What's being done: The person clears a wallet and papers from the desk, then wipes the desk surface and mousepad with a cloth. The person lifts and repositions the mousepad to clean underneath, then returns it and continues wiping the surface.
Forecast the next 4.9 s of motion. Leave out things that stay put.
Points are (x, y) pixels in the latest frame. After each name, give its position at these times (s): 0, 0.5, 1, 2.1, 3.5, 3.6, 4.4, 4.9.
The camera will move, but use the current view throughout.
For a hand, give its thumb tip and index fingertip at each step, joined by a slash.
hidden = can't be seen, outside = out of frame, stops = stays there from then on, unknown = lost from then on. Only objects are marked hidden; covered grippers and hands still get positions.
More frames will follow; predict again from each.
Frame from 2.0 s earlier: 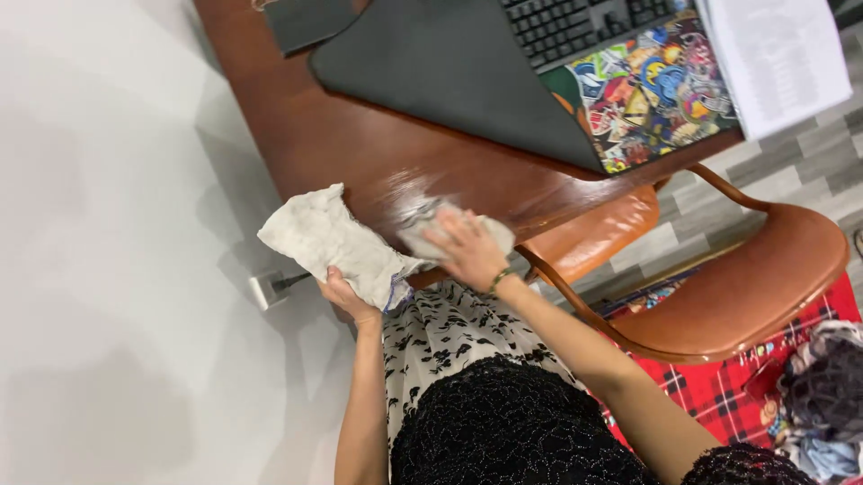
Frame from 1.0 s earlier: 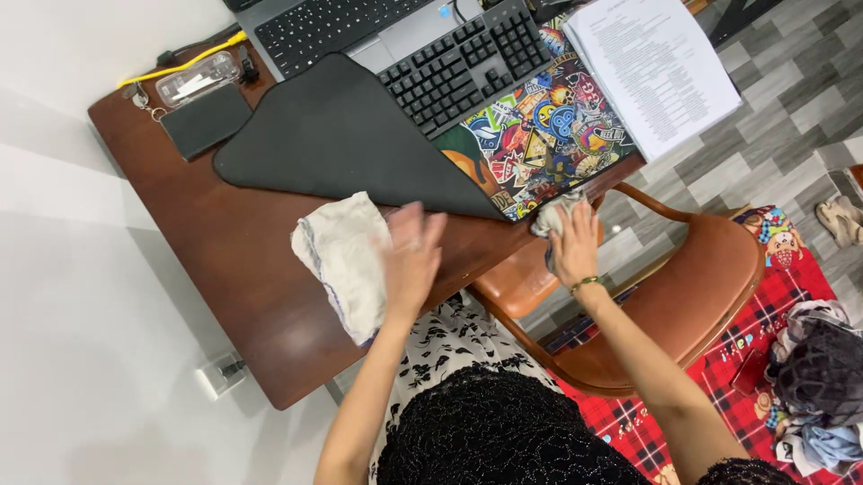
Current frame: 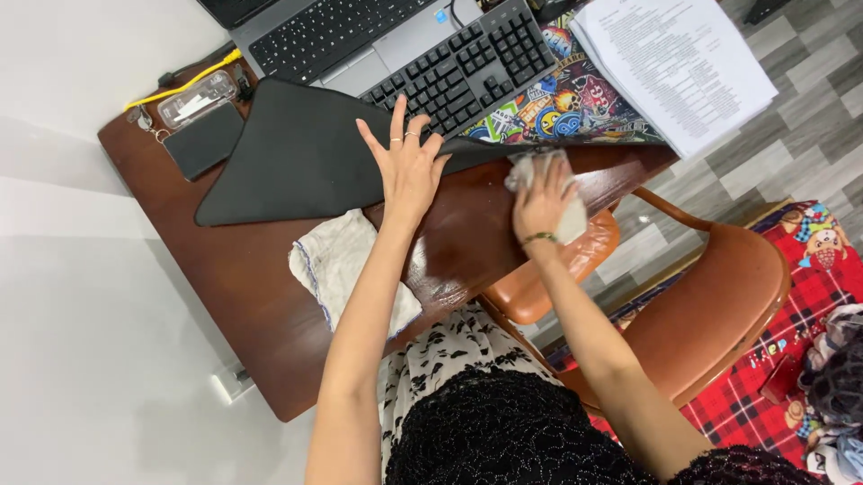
white cloth with blue stitched edge: (340, 269) (340, 269) (340, 269) (340, 269) (458, 257) (472, 252) (443, 249) (453, 231)
small grey-beige rag: (547, 194) (457, 267) (563, 113) (540, 117) stops
left hand: (445, 157)/(438, 150) (451, 159)/(442, 152) (447, 167)/(437, 148) (448, 171)/(438, 145) (492, 276)/(488, 234) (509, 273)/(507, 229) (418, 176)/(424, 159) (418, 170)/(426, 153)
right hand: (512, 185)/(529, 162) (438, 282)/(425, 258) (573, 86)/(572, 71) (561, 133)/(547, 115) (458, 120)/(462, 126) (457, 123)/(462, 127) (404, 262)/(414, 221) (438, 238)/(421, 215)

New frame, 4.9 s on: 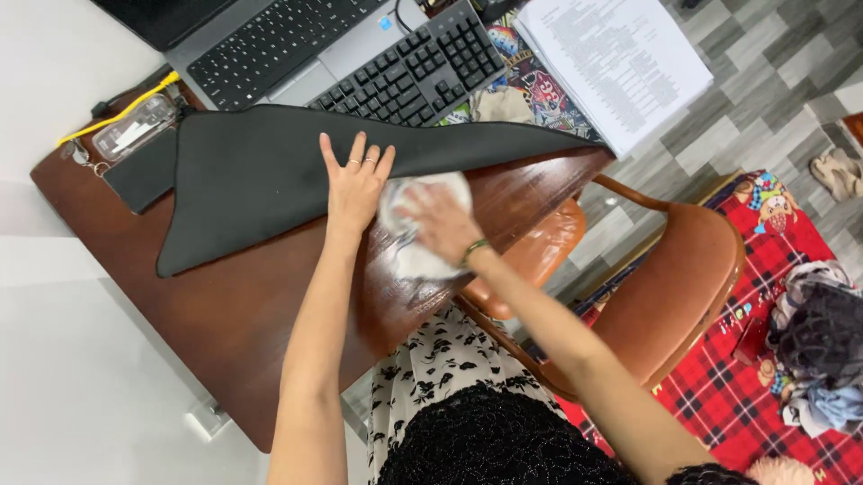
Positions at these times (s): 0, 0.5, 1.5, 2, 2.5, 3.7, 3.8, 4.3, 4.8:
white cloth with blue stitched edge: (427, 225) (546, 193) (381, 275) (294, 283) (230, 300) (227, 405) (241, 400) (312, 337) (407, 280)
left hand: (385, 167)/(391, 149) (388, 174)/(389, 144) (303, 200)/(317, 177) (229, 263)/(208, 241) (261, 314)/(238, 295) (286, 412)/(255, 403) (301, 408)/(269, 399) (379, 361)/(338, 342) (443, 322)/(423, 289)
right hand: (413, 234)/(393, 213) (528, 192)/(525, 163) (373, 295)/(359, 256) (297, 295)/(274, 261) (256, 305)/(216, 289) (264, 408)/(221, 405) (276, 406)/(233, 403) (332, 360)/(301, 341) (409, 305)/(388, 275)

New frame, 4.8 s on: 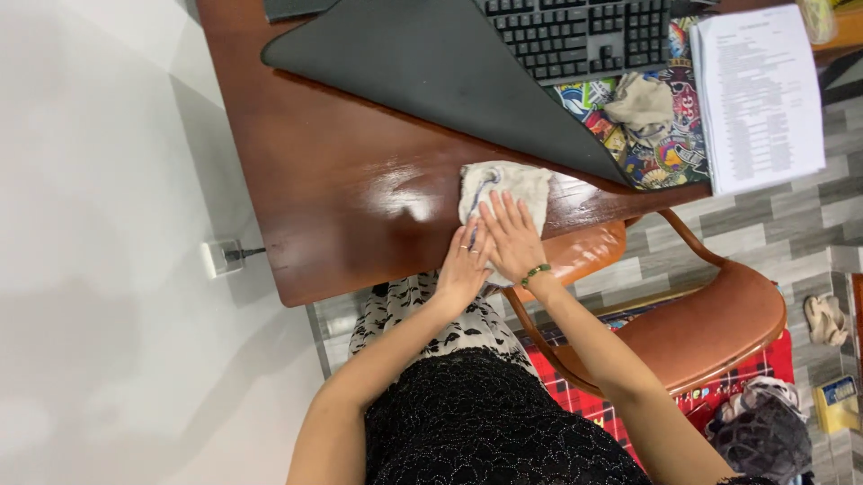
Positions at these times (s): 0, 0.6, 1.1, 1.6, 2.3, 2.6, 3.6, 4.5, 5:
white cloth with blue stitched edge: (504, 213) (544, 239) (427, 204) (430, 205) (463, 184) (514, 197) (305, 142) (257, 85) (276, 135)
left hand: (498, 271)/(492, 235) (514, 256)/(525, 248) (359, 216)/(359, 209) (447, 192)/(447, 165) (476, 172)/(476, 141) (527, 186)/(530, 156) (311, 128)/(293, 98) (254, 74)/(235, 42) (262, 132)/(242, 103)
right hand: (478, 240)/(476, 204) (515, 290)/(523, 235) (478, 207)/(483, 175) (433, 223)/(442, 191) (467, 198)/(473, 165) (517, 208)/(524, 173) (320, 149)/(301, 112) (269, 90)/(247, 56) (274, 143)/(250, 113)

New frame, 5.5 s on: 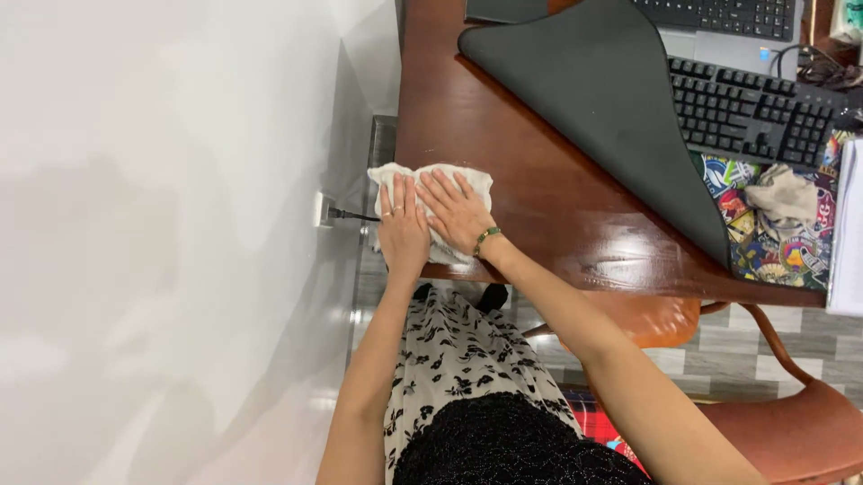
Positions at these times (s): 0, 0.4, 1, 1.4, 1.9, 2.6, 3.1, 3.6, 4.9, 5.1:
white cloth with blue stitched edge: (431, 212) (437, 254) (543, 258) (598, 258) (640, 265) (678, 275) (703, 292) (769, 316) (746, 278) (729, 264)
large cartoon-print mousepad with black underside: (641, 140) (641, 140) (641, 140) (641, 140) (641, 140) (641, 140) (641, 140) (658, 166) (680, 151) (694, 148)
left hand: (419, 206)/(410, 177) (435, 252)/(428, 223) (553, 260)/(550, 230) (609, 265)/(613, 233) (653, 273)/(667, 242) (690, 282)/(710, 255) (721, 290)/(709, 278) (791, 295)/(782, 284) (777, 234)/(776, 220) (791, 223)/(781, 204)
right hand: (425, 217)/(413, 185) (439, 264)/(430, 231) (549, 269)/(551, 237) (603, 273)/(612, 243) (642, 278)/(657, 250) (686, 288)/(706, 261) (709, 296)/(730, 276) (743, 299)/(765, 282) (722, 242)/(739, 249) (704, 229)/(723, 232)

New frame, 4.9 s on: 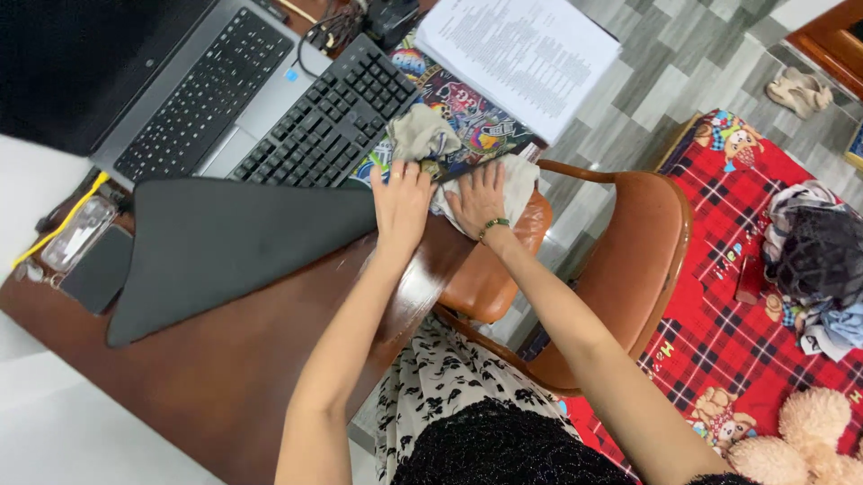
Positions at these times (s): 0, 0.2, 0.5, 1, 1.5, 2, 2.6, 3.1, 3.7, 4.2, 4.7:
white cloth with blue stitched edge: (488, 193) (468, 197) (435, 229) (377, 326) (385, 377) (275, 368) (245, 404) (255, 398) (408, 317) (635, 288) (651, 294)
small grey-beige rag: (423, 133) (423, 133) (423, 133) (423, 133) (423, 133) (423, 133) (418, 142) (418, 155) (413, 166) stops
large cartoon-print mousepad with black underside: (324, 216) (326, 206) (319, 210) (323, 234) (337, 268) stops
left hand: (437, 187)/(423, 182) (430, 177)/(409, 175) (415, 202)/(390, 189) (308, 284)/(292, 265) (301, 374)/(304, 374) (253, 426)/(247, 413) (312, 364)/(253, 365) (287, 380)/(258, 375) (370, 349)/(383, 300) (434, 341)/(439, 312) (433, 336)/(438, 316)
right hand: (444, 196)/(462, 179) (425, 202)/(440, 183) (396, 252)/(409, 214) (379, 354)/(358, 323) (407, 384)/(400, 376) (307, 391)/(295, 359) (419, 159)/(411, 127) (409, 174)/(411, 147) (442, 318)/(436, 287) (683, 282)/(702, 260) (711, 276)/(716, 283)

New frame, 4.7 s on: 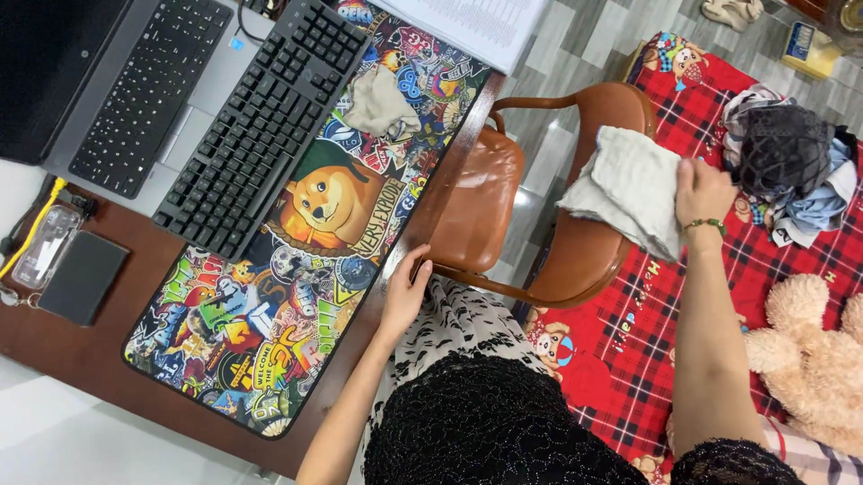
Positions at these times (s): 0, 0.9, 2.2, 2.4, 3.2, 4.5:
white cloth with blue stitched edge: (630, 191) (608, 187) (600, 193) stops
small grey-beige rag: (379, 102) (379, 102) (316, 203) (275, 267) (302, 197) (319, 227)
left hand: (429, 263)/(431, 247) (426, 260)/(430, 247) (307, 259)/(293, 244) (280, 285)/(268, 269) (258, 394)/(209, 420) (255, 416)/(255, 431)
right hand: (682, 159)/(687, 166) (604, 166)/(633, 132) (314, 232)/(300, 210) (295, 291)/(283, 281) (308, 219)/(296, 195) (335, 258)/(314, 246)

